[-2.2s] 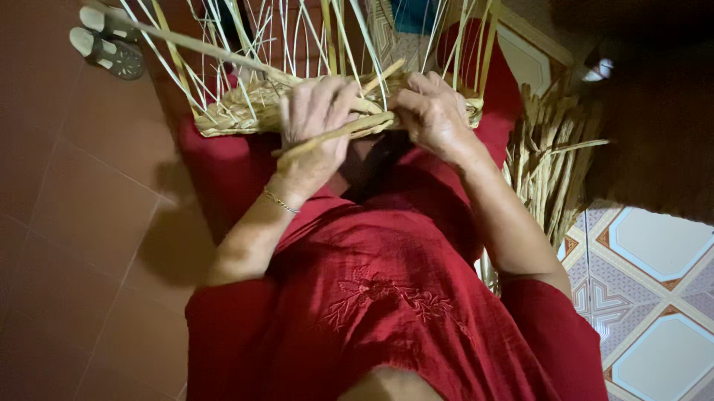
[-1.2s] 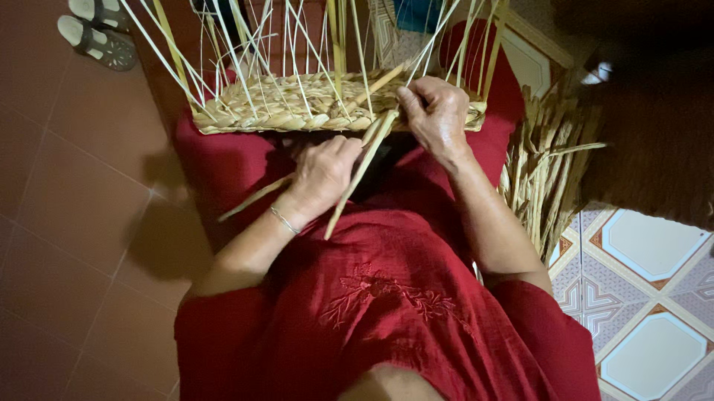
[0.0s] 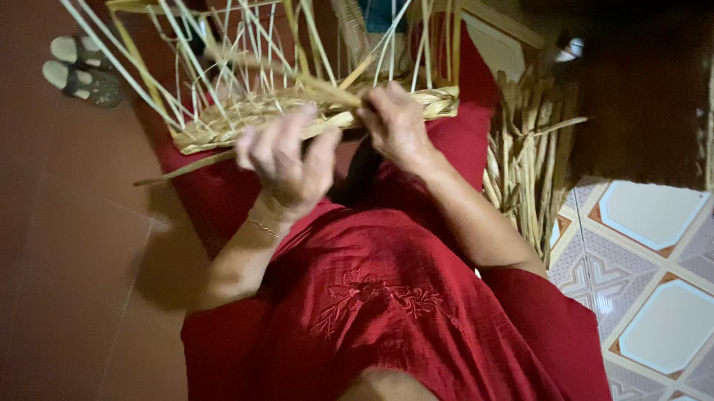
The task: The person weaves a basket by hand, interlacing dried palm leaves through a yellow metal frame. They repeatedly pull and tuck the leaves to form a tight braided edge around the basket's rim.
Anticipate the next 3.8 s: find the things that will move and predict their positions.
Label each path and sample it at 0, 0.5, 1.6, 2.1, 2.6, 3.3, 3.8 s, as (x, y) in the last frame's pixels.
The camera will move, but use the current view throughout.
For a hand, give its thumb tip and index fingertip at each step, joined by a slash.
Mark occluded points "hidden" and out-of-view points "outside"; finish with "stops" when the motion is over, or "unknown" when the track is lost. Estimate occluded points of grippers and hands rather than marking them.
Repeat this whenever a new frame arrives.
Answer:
left hand: (329, 128)/(328, 128) (335, 84)/(329, 82) (318, 140)/(311, 134) (322, 146)/(310, 139) (308, 127)/(306, 113) (354, 133)/(354, 126) (306, 109)/(299, 101)
right hand: (360, 107)/(362, 98) (362, 99)/(362, 93) (344, 96)/(361, 95) (349, 83)/(347, 64) (341, 106)/(344, 100) (341, 106)/(336, 95) (336, 116)/(331, 102)

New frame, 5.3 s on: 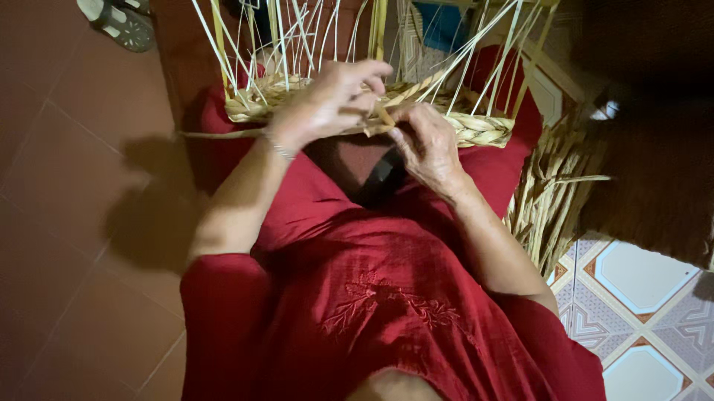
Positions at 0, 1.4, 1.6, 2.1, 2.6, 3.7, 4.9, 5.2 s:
left hand: (382, 107)/(389, 79) (371, 94)/(366, 92) (361, 120)/(356, 120) (336, 118)/(330, 113) (356, 141)/(363, 117) (344, 96)/(344, 90) (331, 124)/(331, 99) (314, 120)/(312, 113)
right hand: (388, 129)/(395, 119) (391, 95)/(387, 90) (377, 90)/(386, 91) (377, 94)/(396, 62) (383, 112)/(365, 96) (376, 102)/(377, 99) (364, 112)/(360, 109) (351, 117)/(354, 106)

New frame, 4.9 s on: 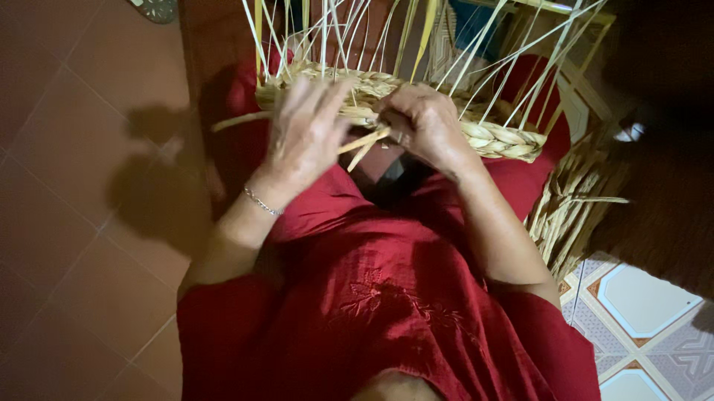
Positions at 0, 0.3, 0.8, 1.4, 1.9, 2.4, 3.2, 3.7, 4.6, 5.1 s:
woven basket with yellow metal frame: (402, 87) (402, 87) (402, 87) (408, 84) (409, 83) (411, 82) (409, 94) (437, 89) (422, 104) (401, 90)
left hand: (351, 122)/(353, 96) (333, 116)/(332, 108) (333, 142)/(335, 135) (371, 139)/(363, 113) (356, 101)/(355, 80) (380, 134)/(377, 122) (349, 102)/(340, 104) (368, 115)/(359, 118) (335, 145)/(336, 139) (313, 141)/(314, 132)
right hand: (386, 113)/(381, 110) (372, 117)/(376, 106) (388, 98)/(392, 99) (386, 101)/(378, 94) (385, 104)/(391, 100) (380, 101)/(379, 86) (534, 151)/(552, 138) (564, 137)/(595, 120) (557, 139)/(582, 130) (530, 237)/(548, 242)

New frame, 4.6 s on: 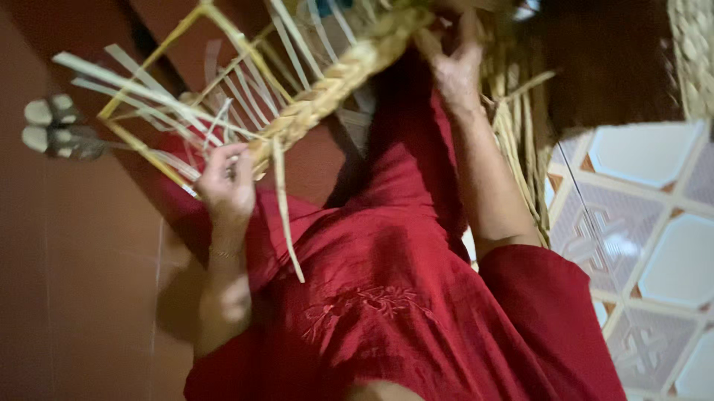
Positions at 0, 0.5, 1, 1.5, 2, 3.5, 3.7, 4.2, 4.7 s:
woven basket with yellow metal frame: (296, 72) (271, 72) (269, 71) (272, 60) stops
dried palm leaf strip: hidden hidden (510, 129) (514, 128) (451, 141) (282, 141) (267, 153) (250, 165) (238, 191)
left hand: (245, 155)/(244, 149) (222, 162)/(220, 154) (220, 174)/(210, 158) (320, 193)/(321, 190) (425, 99)/(433, 88) (298, 145)/(280, 134) (274, 151)/(263, 153) (259, 162)/(243, 165) (235, 200)/(233, 195)
right hand: (424, 25)/(438, 1) (484, 130)/(502, 125) (500, 122)/(510, 119) (494, 125)/(500, 122) (477, 161)/(486, 154) (350, 72)/(344, 83) (343, 95)/(337, 94) (323, 113)/(319, 111) (321, 126)/(327, 119)

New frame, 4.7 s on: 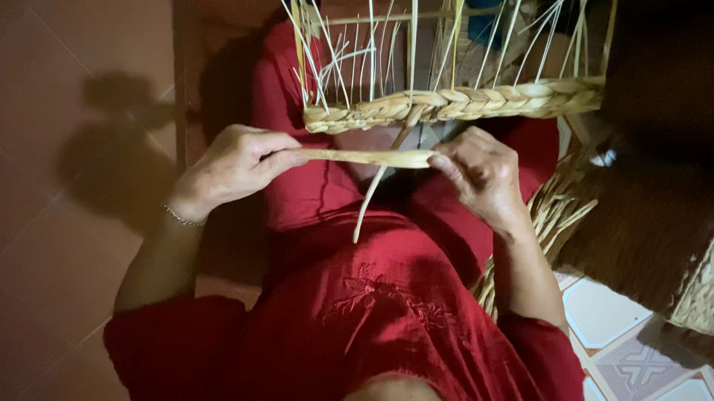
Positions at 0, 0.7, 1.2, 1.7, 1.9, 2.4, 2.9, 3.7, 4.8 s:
woven basket with yellow metal frame: (452, 69) (450, 65) (449, 60) (453, 62) (450, 62) (451, 62) (455, 65) (462, 86) (455, 85)
dried palm leaf strip: (318, 155) (337, 120) (329, 114) (318, 122) (318, 125) (310, 126) (361, 193) (354, 178) (354, 178)
left hand: (305, 159)/(304, 151) (366, 106)/(364, 102) (403, 106)/(401, 92) (398, 151)/(398, 111) (390, 119)/(390, 113) (376, 73)/(369, 81) (387, 134)/(392, 119) (320, 124)/(302, 116) (394, 198)/(402, 186)
right hand: (431, 157)/(441, 156) (415, 99)/(421, 86) (419, 114)/(427, 109) (421, 86)/(426, 55) (407, 93)/(397, 70) (405, 100)/(406, 95) (390, 108)/(387, 105) (400, 114)/(409, 103) (507, 227)/(518, 233)

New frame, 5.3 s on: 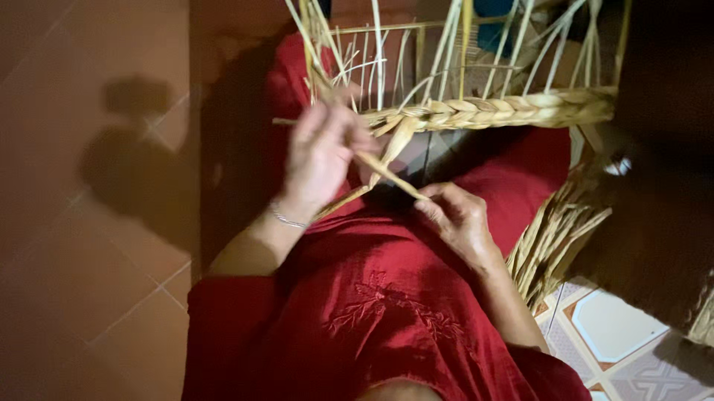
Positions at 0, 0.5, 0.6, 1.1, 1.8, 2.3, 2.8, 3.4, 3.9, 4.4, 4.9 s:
woven basket with yellow metal frame: (461, 78) (455, 71) (453, 68) (445, 58) (448, 63) (446, 58) (447, 55) (450, 59) (452, 61) (443, 58) (454, 56)
dried palm leaf strip: (368, 185) (368, 185) (368, 185) (368, 185) (328, 162) (246, 81) (266, 67) (282, 61) (281, 131) (273, 135) hidden
dried palm leaf strip: (355, 148) (190, 114) (137, 104) (312, 108) (304, 107) (297, 107) (306, 134) (325, 164) (320, 163) (297, 129) (301, 41)
left hand: (335, 109)/(356, 97) (109, 71)/(93, 47) (221, 85)/(215, 66) (398, 117)/(391, 107) (354, 155)/(352, 150) (367, 116)/(372, 100) (357, 104)/(362, 102) (333, 114)/(328, 104) (318, 131)/(303, 121) (336, 135)/(322, 130) (354, 99)/(348, 100)
right hand: (417, 205)/(423, 196) (412, 105)/(415, 87) (406, 103)/(411, 92) (403, 124)/(410, 121) (394, 108)/(383, 87) (396, 108)/(396, 94) (387, 107)/(390, 93) (372, 110)/(385, 109) (378, 92)/(391, 60) (371, 122)/(363, 102) (377, 102)/(379, 99)

